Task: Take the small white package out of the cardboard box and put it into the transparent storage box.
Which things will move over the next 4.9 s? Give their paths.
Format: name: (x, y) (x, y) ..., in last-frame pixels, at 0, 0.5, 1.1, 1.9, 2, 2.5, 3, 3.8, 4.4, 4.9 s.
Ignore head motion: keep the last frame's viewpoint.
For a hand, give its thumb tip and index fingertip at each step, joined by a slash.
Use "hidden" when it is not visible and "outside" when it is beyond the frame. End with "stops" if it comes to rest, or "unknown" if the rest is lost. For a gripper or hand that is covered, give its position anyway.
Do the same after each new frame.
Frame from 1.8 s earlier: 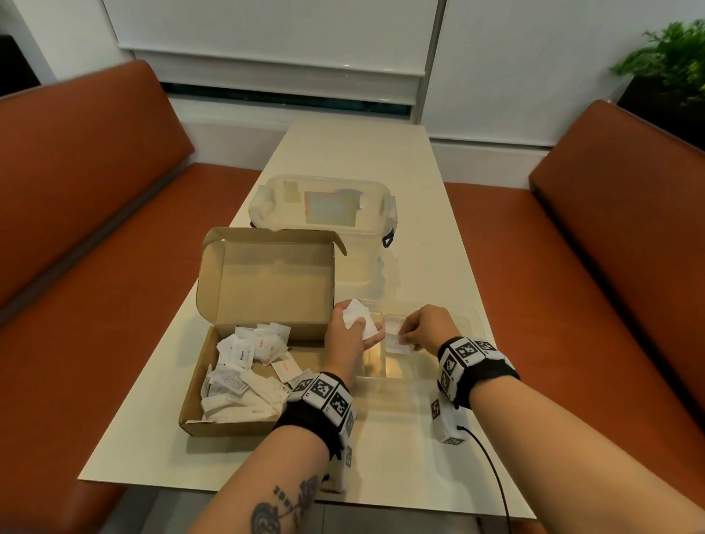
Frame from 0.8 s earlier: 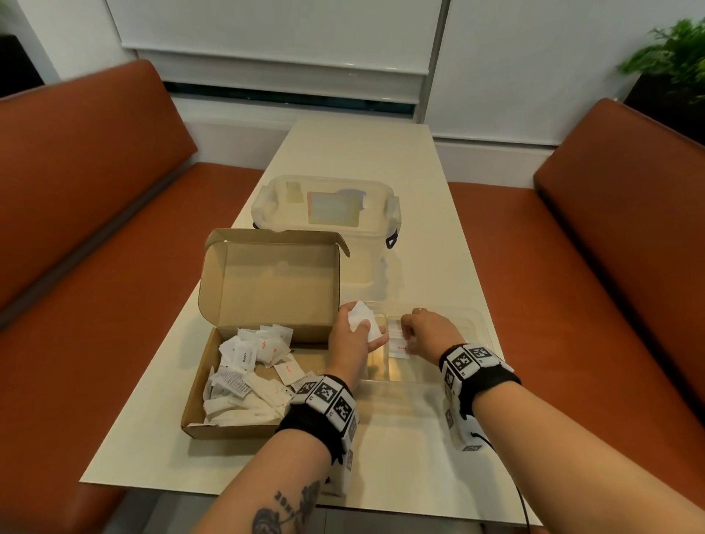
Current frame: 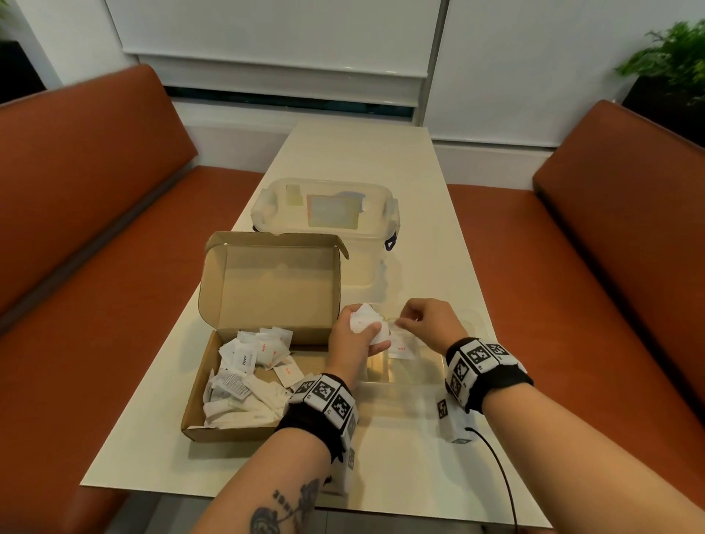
small white packet: hidden (382, 326) (404, 332) (396, 341) (395, 341) (394, 342) (400, 350) hidden hidden hidden
small white packet: hidden hidden hidden hidden hidden hidden (379, 324) (384, 331) (400, 338) (396, 343)
left hand: (376, 325)/(369, 305) (370, 310)/(375, 305) (365, 317)/(362, 303) (367, 319)/(365, 304) (368, 319)/(366, 303) (371, 321)/(370, 305) (363, 305)/(374, 303) (385, 323)/(374, 305) (359, 310)/(360, 302) (361, 312)/(361, 304)
right hand: (397, 320)/(402, 323) (394, 325)/(392, 320) (409, 323)/(413, 325) (409, 339)/(405, 340) (404, 341)/(404, 334) (402, 341)/(401, 337) (380, 335)/(380, 312) (384, 337)/(391, 324) (404, 334)/(410, 333) (402, 349)/(406, 345)

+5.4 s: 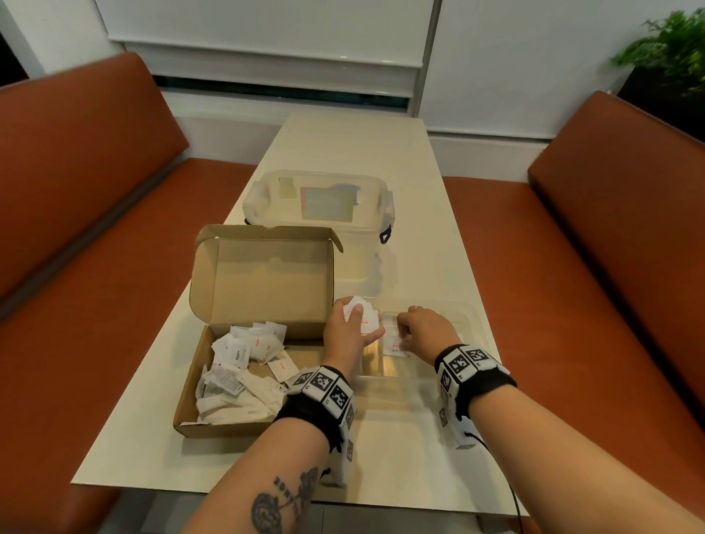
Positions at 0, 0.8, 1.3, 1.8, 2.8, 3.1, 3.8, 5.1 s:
small white packet: hidden (372, 321) (397, 332) (393, 338) (394, 350) (394, 350) hidden hidden
small white packet: hidden hidden hidden hidden (375, 323) (378, 322) (393, 333) (391, 342)
left hand: (356, 306)/(358, 298) (358, 308)/(363, 299) (353, 310)/(359, 299) (356, 311)/(361, 300) (375, 312)/(369, 302) (364, 316)/(364, 302) stops
right hand: (403, 340)/(403, 334) (376, 326)/(383, 319) (411, 335)/(409, 326) (398, 345)/(403, 340) (377, 311)/(379, 304) (387, 318)/(387, 314) (404, 342)/(406, 343) (399, 345)/(393, 337)

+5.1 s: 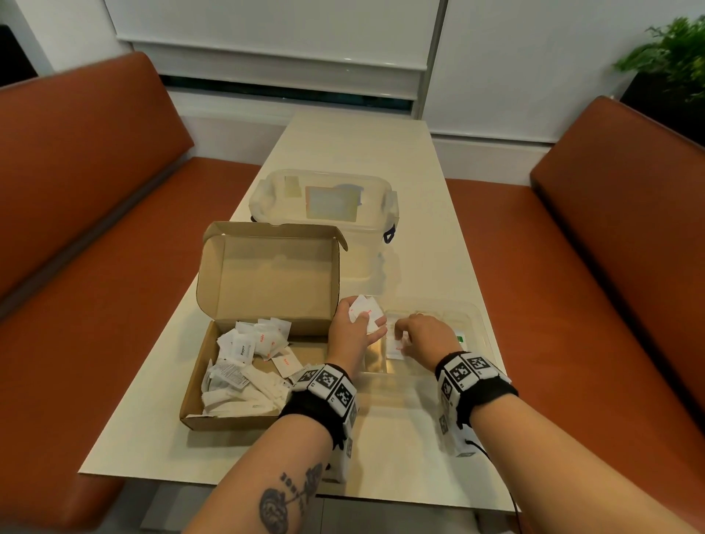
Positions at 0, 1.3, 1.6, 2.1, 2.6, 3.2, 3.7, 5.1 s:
small white packet: hidden (401, 329) (397, 333) (395, 337) (396, 339) (396, 349) hidden hidden
small white packet: hidden hidden hidden hidden hidden (379, 312) (397, 335) (398, 348)
left hand: (363, 316)/(365, 297) (365, 314)/(367, 295) (365, 314)/(369, 295) (365, 315)/(368, 296) (367, 316)/(370, 298) (386, 320)/(381, 305) (365, 321)/(372, 298) (387, 322)/(378, 295)
right hand: (402, 343)/(396, 335) (406, 317)/(410, 321) (403, 338)/(404, 336) (400, 348)/(406, 337) (399, 349)/(408, 338) (385, 314)/(378, 302) (400, 344)/(403, 343) (388, 313)/(391, 318)

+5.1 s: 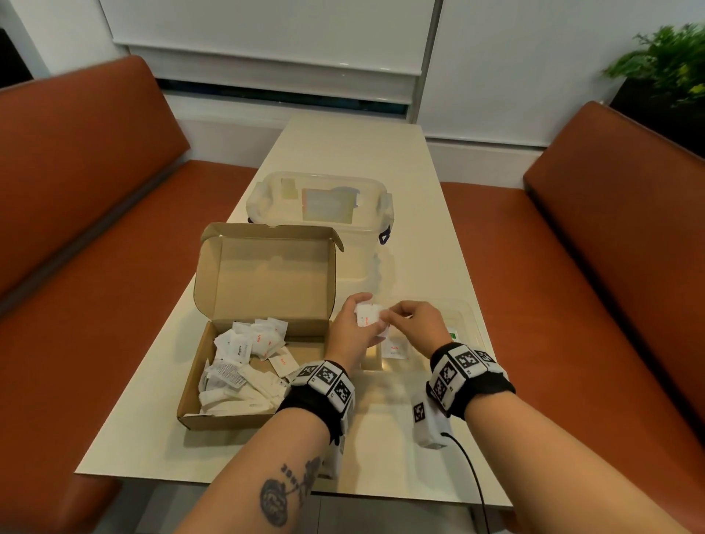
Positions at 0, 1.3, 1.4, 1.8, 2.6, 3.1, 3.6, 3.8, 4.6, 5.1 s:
small white packet: (376, 316) (390, 340) (390, 340) (392, 350) (392, 350) hidden hidden hidden hidden hidden
small white packet: hidden hidden hidden (377, 315) (383, 320) (389, 339) (388, 341) (393, 349) hidden hidden
small white packet: hidden hidden hidden hidden hidden hidden hidden (367, 313) (394, 340) (390, 344)
left hand: (382, 322)/(373, 295) (360, 319)/(369, 299) (362, 317)/(370, 299) (388, 324)/(381, 303) (371, 311)/(372, 299) (368, 306)/(370, 298) (365, 299)/(375, 298) (355, 292)/(375, 291) (340, 322)/(346, 302) (331, 331)/(343, 325)
right hand: (383, 312)/(386, 318) (396, 347)/(399, 338) (394, 347)/(399, 338) (388, 313)/(386, 316) (388, 320)/(393, 319) (392, 344)/(391, 343) (390, 343)/(399, 336) (383, 308)/(385, 316) (402, 334)/(396, 335) (394, 348)/(399, 340)

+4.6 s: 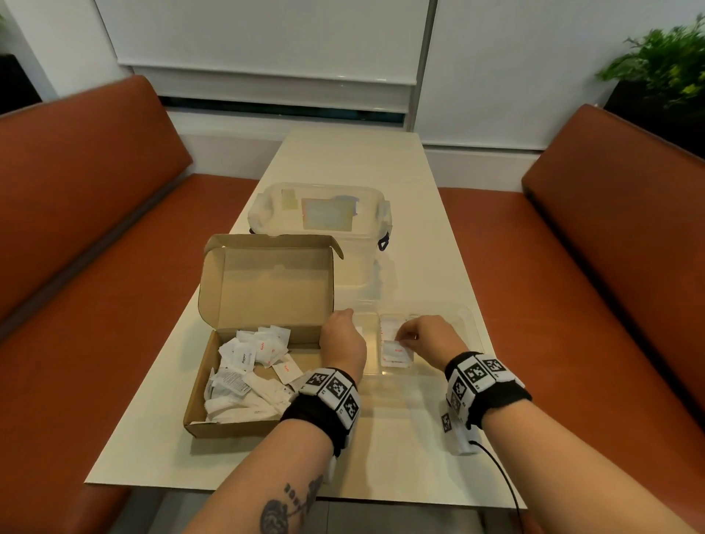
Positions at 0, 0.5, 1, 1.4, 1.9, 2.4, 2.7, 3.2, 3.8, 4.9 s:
bunch of white stick packets: (247, 404) (247, 404) (247, 404) (247, 404) (247, 404) (243, 402) (245, 384) (255, 322) (263, 303) (294, 304)
left hand: (342, 328)/(347, 308) (333, 338)/(344, 331) (333, 336)/(344, 326) (323, 299)/(328, 313) (202, 355)/(202, 356) (204, 360)/(205, 371) (204, 362)/(205, 371) (225, 287)/(243, 296) (272, 294)/(271, 292) (307, 310)/(313, 303)
right hand: (403, 339)/(397, 340) (396, 353)/(400, 345) (396, 353)/(399, 348) (345, 323)/(348, 325) (251, 414)/(261, 372) (247, 412)/(254, 381) (250, 385)/(257, 368) (256, 335)/(264, 315) (257, 330)/(271, 297) (304, 270)/(298, 270)

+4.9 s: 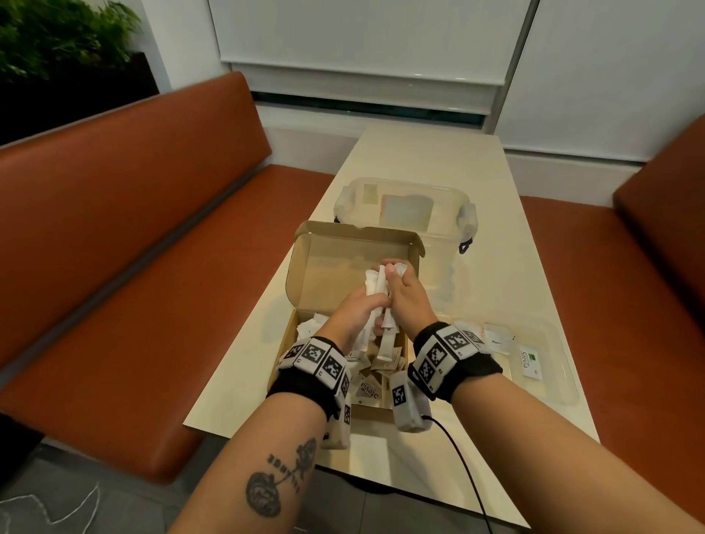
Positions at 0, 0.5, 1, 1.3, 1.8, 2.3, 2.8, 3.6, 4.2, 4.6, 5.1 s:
bunch of white stick packets: (380, 295) (363, 283) (377, 285) (366, 287) (376, 283) (408, 299) (452, 312) (429, 306) (424, 304) stops
white stick packet: hidden hidden hidden hidden hidden hidden (458, 317) (454, 336) (434, 352) stops
left hand: (389, 303)/(396, 296) (377, 266)/(374, 268) (396, 270)/(389, 274) (369, 266)/(381, 280) (387, 270)/(387, 273) (414, 280)/(418, 290) (452, 295)/(452, 302) (433, 292)/(433, 296) (429, 291)/(427, 294) stops
right hand: (391, 263)/(383, 263) (394, 272)/(372, 298) (397, 266)/(364, 300) (392, 272)/(374, 297) (394, 269)/(376, 288) (419, 292)/(410, 284) (463, 307)/(460, 311) (451, 339)/(454, 331) (449, 340)/(440, 341) (452, 342)/(438, 340) (432, 349)/(437, 339)

